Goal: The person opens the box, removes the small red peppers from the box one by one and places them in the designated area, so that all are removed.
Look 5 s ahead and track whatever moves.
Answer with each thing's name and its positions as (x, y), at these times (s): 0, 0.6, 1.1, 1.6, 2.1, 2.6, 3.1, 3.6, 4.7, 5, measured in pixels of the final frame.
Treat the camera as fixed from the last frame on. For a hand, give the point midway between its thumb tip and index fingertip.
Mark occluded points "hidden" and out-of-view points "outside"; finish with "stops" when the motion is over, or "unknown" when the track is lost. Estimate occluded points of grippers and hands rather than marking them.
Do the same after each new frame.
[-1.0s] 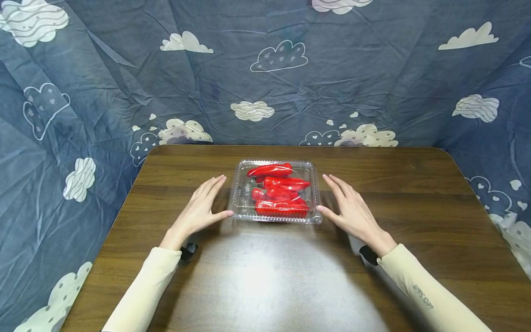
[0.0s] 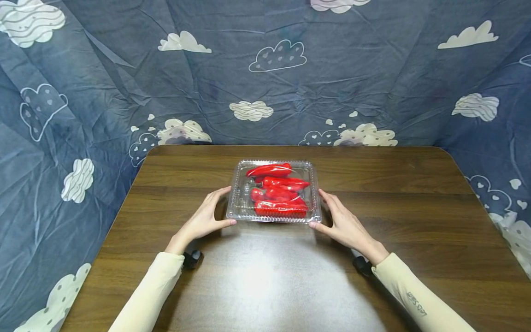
right hand: (321, 206) (321, 207) (323, 208) (322, 209) (321, 209) (319, 213) stops

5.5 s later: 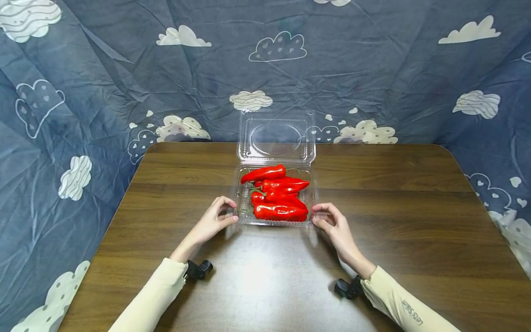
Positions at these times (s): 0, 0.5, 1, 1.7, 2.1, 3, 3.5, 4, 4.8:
clear plastic clamshell box: (275, 195) (274, 194) (274, 195) (272, 200) (270, 208) (267, 212) stops
small red pepper: (283, 197) (283, 197) (283, 197) (283, 197) (283, 197) (283, 197) (283, 197) (283, 197) (275, 214)
left hand: (244, 211) (244, 197) (245, 184) (243, 188) (240, 194) (238, 198) stops
right hand: (320, 214) (322, 204) (321, 190) (319, 194) (317, 202) (317, 198) (319, 190) (305, 193) (282, 207)

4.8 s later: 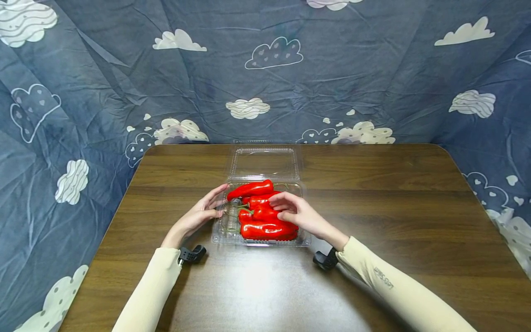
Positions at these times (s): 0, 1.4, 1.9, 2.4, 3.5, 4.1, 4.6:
small red pepper: (272, 216) (273, 211) (276, 210) (283, 206) (308, 196) (321, 195) (328, 195)
right hand: (281, 208) (275, 204) (279, 201) (286, 195) (314, 185) (329, 184) (336, 184)

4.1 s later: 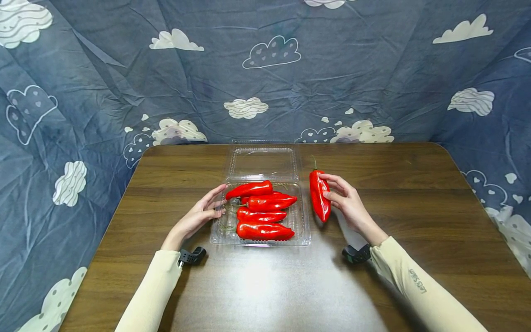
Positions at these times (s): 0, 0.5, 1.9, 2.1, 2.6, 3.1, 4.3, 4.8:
right hand: (328, 184) (335, 183) (332, 182) (331, 182) (330, 181) (336, 179) (299, 195) (285, 206)

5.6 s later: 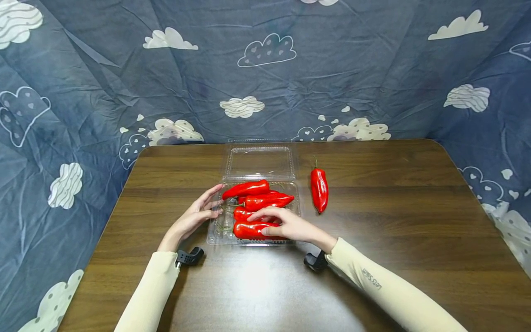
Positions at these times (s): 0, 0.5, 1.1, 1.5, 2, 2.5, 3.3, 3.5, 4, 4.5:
small red pepper: (261, 231) (261, 230) (265, 220) (275, 208) (287, 198) (297, 194) (309, 192) (314, 190) (325, 189) (334, 187)
right hand: (263, 225) (261, 227) (267, 217) (277, 202) (292, 191) (303, 187) (316, 183) (321, 181) (333, 179) (342, 176)

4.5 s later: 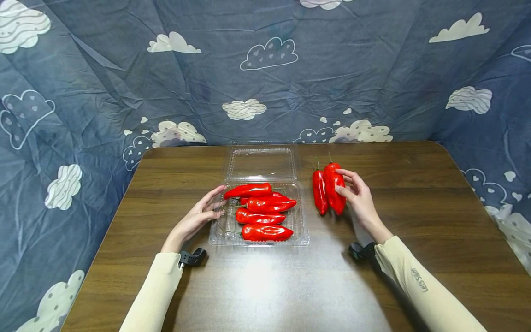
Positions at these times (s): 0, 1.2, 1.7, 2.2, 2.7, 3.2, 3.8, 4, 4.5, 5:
right hand: (343, 178) (347, 182) (346, 182) (345, 183) (350, 180) (349, 177) (329, 182) (322, 185) (304, 193) (289, 201)

